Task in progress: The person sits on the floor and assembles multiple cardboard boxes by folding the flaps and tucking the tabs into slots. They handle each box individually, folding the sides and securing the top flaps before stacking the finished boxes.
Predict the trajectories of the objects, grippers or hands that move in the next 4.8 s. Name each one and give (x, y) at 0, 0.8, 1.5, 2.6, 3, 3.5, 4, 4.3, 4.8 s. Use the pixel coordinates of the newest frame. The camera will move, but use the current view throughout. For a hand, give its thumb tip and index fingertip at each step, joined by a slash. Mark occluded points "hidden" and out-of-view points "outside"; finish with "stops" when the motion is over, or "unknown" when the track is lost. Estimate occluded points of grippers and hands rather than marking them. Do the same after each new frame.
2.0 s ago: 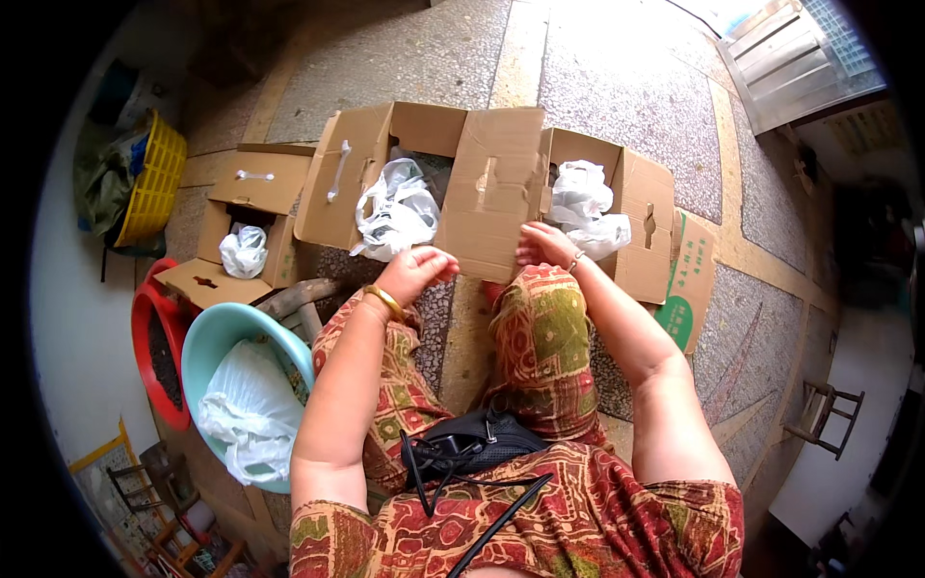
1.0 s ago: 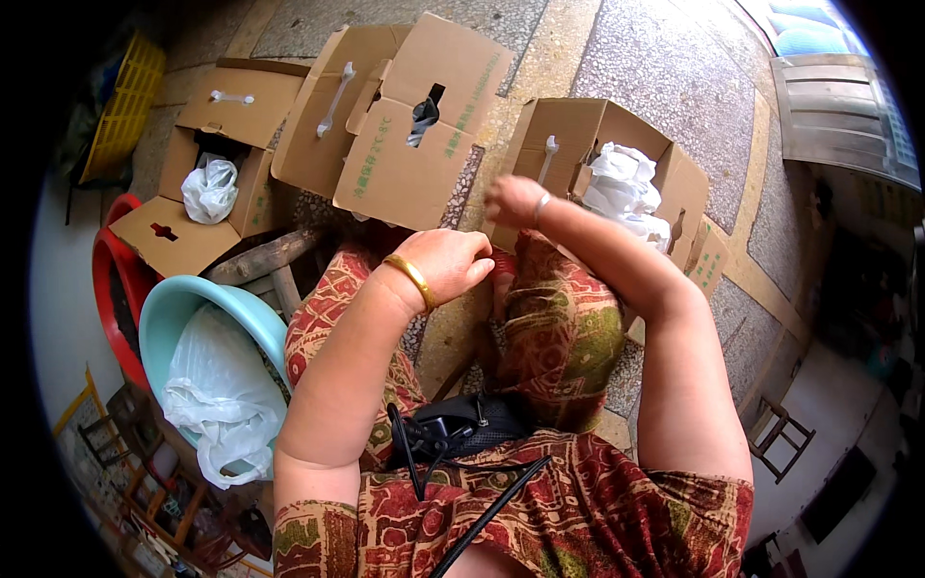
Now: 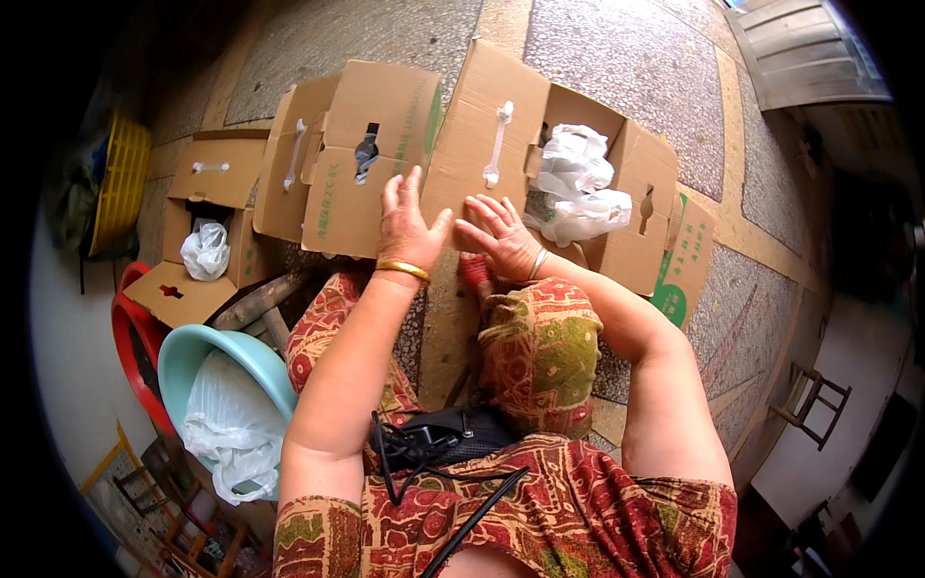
brown cardboard box with white handle and green print: (567, 176) (547, 182) (574, 185) (568, 184) (559, 180) (554, 182) (549, 185) (550, 185) (561, 184)
left hand: (443, 210)/(414, 170) (449, 226)/(449, 200) (543, 267)/(548, 203) (486, 276)/(490, 241) (487, 279)/(491, 243) (490, 276)/(496, 239) (486, 271)/(491, 238) (477, 270)/(482, 238) (486, 266)/(491, 235)
right hand: (487, 256)/(459, 222) (516, 193)/(520, 167) (574, 182)/(566, 159) (590, 197)/(619, 162) (589, 206)/(598, 202) (594, 201)/(597, 205) (592, 203)/(595, 205) (589, 204)/(599, 207) (627, 272)/(619, 272)

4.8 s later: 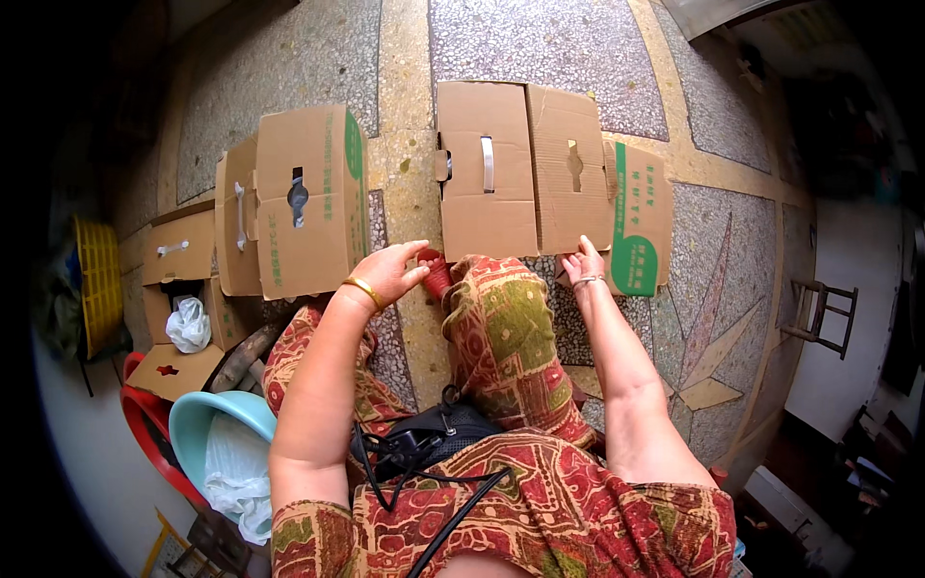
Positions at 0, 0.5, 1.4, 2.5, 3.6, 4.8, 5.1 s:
brown cardboard box with white handle and green print: (500, 171) (470, 171) (473, 165) (464, 168) (467, 183) (443, 177) (440, 178)
left hand: (426, 271)/(424, 241) (419, 269)/(416, 241) (418, 274)/(415, 246) (426, 273)/(423, 245) (432, 234)/(431, 220) (461, 202)/(451, 190) (463, 192)/(451, 174)
right hand: (582, 236)/(576, 239) (530, 247)/(530, 230) (484, 175)/(489, 182) (498, 165)/(502, 171) (514, 186)/(524, 188) (479, 172)/(472, 172) (482, 174)/(470, 164)

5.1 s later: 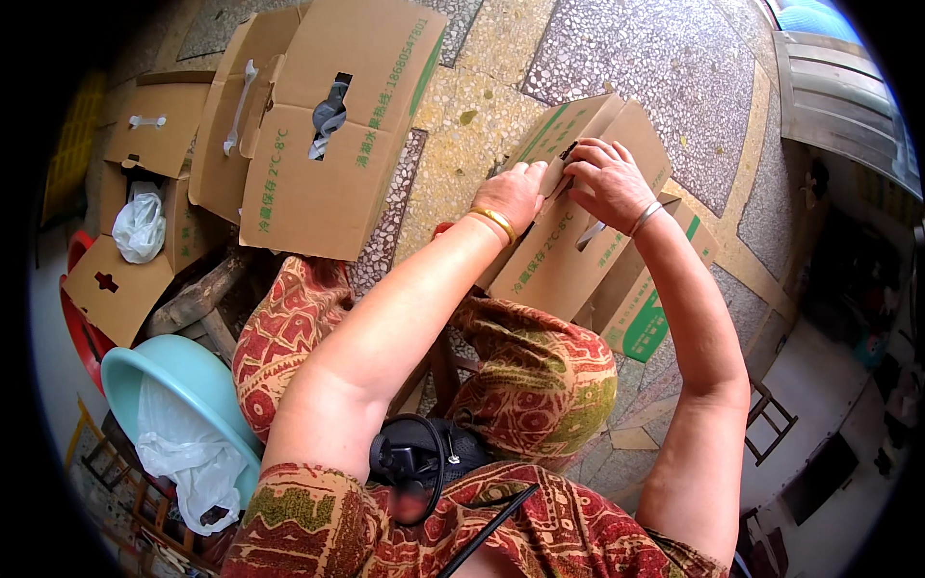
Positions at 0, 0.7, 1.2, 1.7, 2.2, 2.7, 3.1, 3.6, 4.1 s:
brown cardboard box with white handle and green print: (574, 211) (572, 209) (569, 210) (552, 184) (563, 181) (578, 119) (589, 60) (603, 68) (603, 68)
brown cardboard box with white handle and green print: (324, 124) (324, 124) (324, 124) (324, 124) (324, 124) (324, 124) (324, 124) (310, 119) (294, 135)
left hand: (542, 194)/(538, 166) (531, 182)/(526, 171) (527, 195)/(527, 170) (514, 218)/(520, 179) (495, 233)/(496, 202) (496, 241)/(501, 203) (503, 263)/(502, 224) (468, 207)/(484, 191) (427, 203)/(439, 186)
right hand: (578, 191)/(571, 173) (565, 185)/(565, 165) (553, 188)/(558, 172) (605, 212)/(596, 200) (608, 219)/(600, 214) (642, 126)/(642, 117) (608, 68)/(615, 50) (329, 138)/(347, 113) (357, 104)/(357, 122)

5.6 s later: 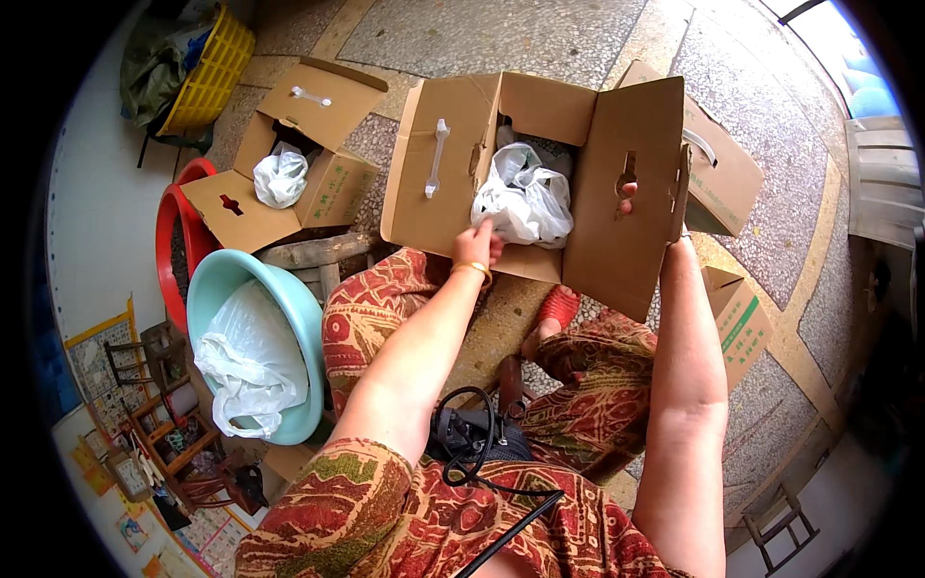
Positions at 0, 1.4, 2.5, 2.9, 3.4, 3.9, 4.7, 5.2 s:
brown cardboard box with white handle and green print: (532, 176) (543, 171) (532, 177) (532, 176) (524, 174) (525, 170) (554, 195) (553, 195)
left hand: (488, 219)/(496, 238) (516, 296)/(541, 264) (545, 278)/(547, 268) (541, 284)/(555, 258) (530, 234)/(552, 237) (461, 212)/(460, 210) (504, 239)/(501, 232) (506, 218)/(489, 196)
right hand: (652, 181)/(631, 185) (642, 184)/(627, 185) (625, 185)/(609, 189) (616, 184)/(601, 189) (544, 176)/(545, 169) (525, 191)/(544, 158) (529, 214)/(537, 210) (503, 215)/(524, 208)

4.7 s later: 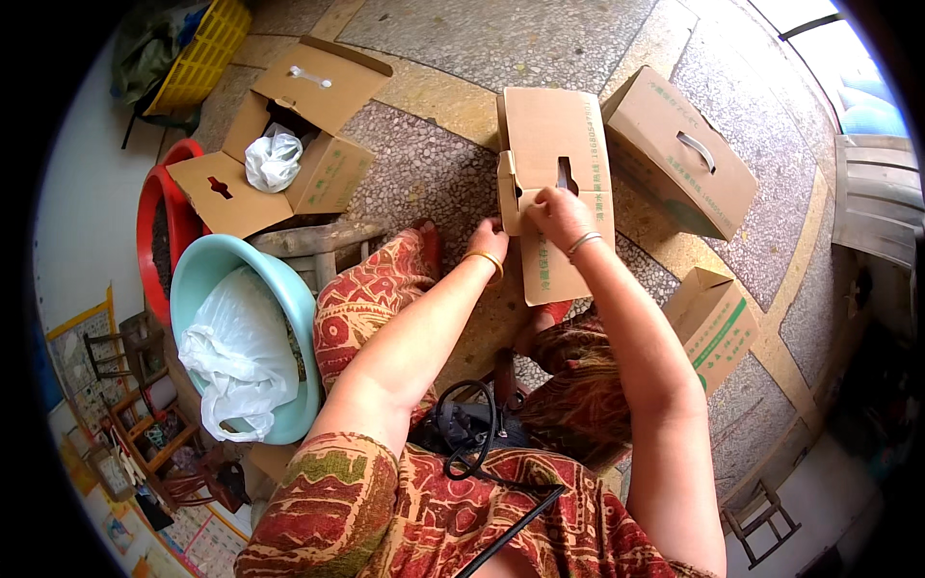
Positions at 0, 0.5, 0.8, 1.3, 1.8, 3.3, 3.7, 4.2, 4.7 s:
left hand: (503, 233)/(499, 225) (507, 212)/(490, 189) (512, 200)/(494, 186) (499, 200)/(491, 188) (498, 202)/(491, 194) (505, 180)/(492, 177) (501, 187)/(492, 188) (508, 214)/(503, 211) (511, 211)/(512, 219)
right hand: (533, 209)/(541, 205) (507, 208)/(528, 203) (526, 207)/(536, 204) (507, 204)/(524, 199) (512, 202)/(533, 195) (517, 199)/(514, 175) (513, 198)/(508, 175) (514, 212)/(508, 174) (518, 215)/(510, 176)

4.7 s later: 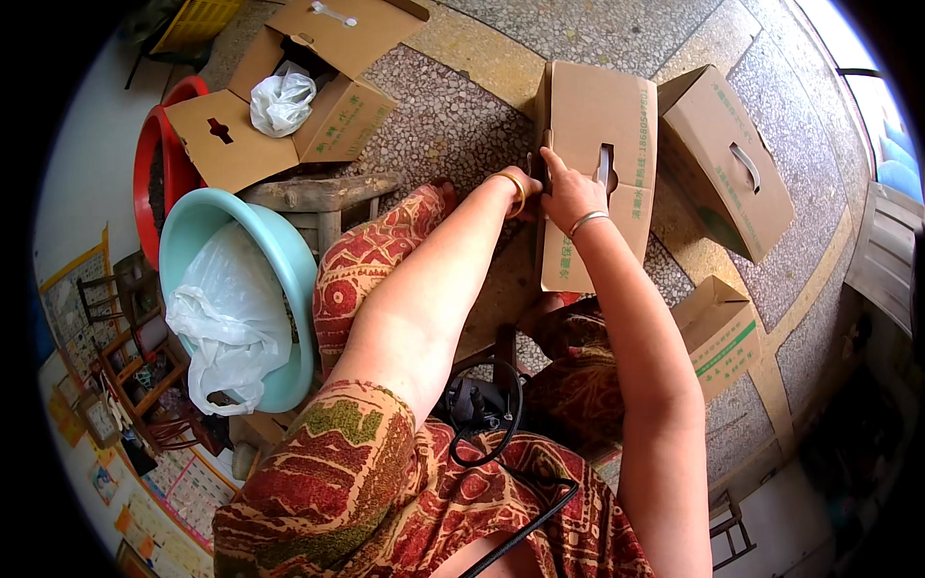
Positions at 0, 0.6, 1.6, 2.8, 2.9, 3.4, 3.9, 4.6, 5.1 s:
brown cardboard box with white handle and green print: (597, 173) (600, 173) (594, 171) (594, 174) (595, 172) (593, 173) (585, 173) (581, 164) (625, 166)
left hand: (541, 187)/(540, 195) (548, 197)/(544, 204) (544, 198)/(539, 204) (548, 187)/(540, 189) (548, 187)/(540, 189) (547, 176)/(531, 182) (540, 174)/(527, 158) (549, 134)/(506, 102) (574, 80)/(532, 44)
right hand: (551, 195)/(549, 151) (555, 194)/(552, 154) (550, 202)/(556, 159) (555, 194)/(549, 162) (558, 193)/(551, 170) (596, 181)/(608, 182) (586, 172)/(594, 176) (575, 159)/(575, 166) (644, 149)/(643, 151)

